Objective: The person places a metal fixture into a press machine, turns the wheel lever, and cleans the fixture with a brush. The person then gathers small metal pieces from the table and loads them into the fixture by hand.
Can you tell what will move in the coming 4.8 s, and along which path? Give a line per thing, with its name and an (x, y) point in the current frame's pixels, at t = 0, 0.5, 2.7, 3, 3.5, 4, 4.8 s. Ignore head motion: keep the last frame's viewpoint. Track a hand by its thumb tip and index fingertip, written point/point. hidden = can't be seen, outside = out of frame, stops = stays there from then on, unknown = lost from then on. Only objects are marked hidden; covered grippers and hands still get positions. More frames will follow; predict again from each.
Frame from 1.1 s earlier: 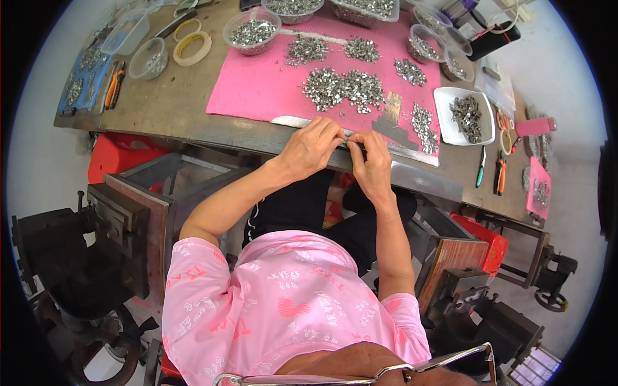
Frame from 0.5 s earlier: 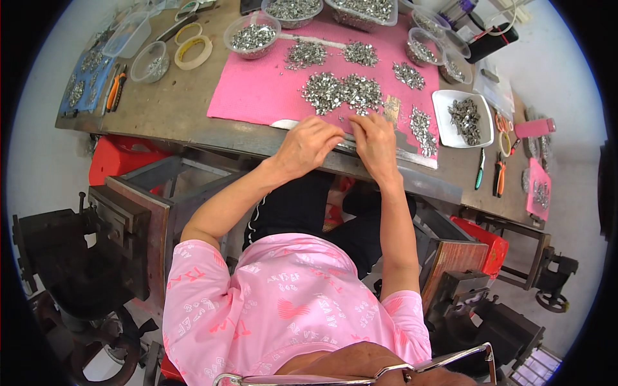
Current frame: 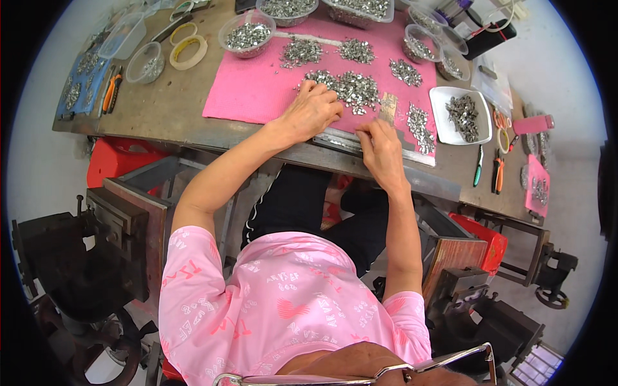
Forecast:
left hand: (336, 118)/(337, 115) (334, 118)/(337, 116) (276, 66)/(272, 64) (275, 68)/(274, 64) (349, 141)/(348, 138) (351, 143)/(349, 140) (350, 146)/(349, 142)
right hand: (360, 133)/(361, 130) (355, 147)/(355, 143) (364, 112)/(364, 110) (368, 132)/(371, 129) (361, 148)/(363, 144) (361, 148)/(364, 144) (362, 156)/(362, 145)

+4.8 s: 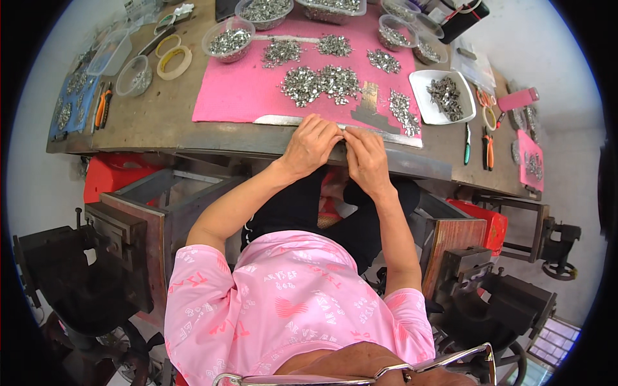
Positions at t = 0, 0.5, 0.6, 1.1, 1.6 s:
left hand: (336, 137)/(335, 133) (334, 141)/(339, 129) (333, 141)/(337, 128) (333, 140)/(336, 127) (302, 141)/(299, 122)
right hand: (349, 145)/(347, 134) (364, 143)/(369, 124) (363, 142)/(364, 127) (365, 143)/(366, 131) (362, 158)/(366, 133)

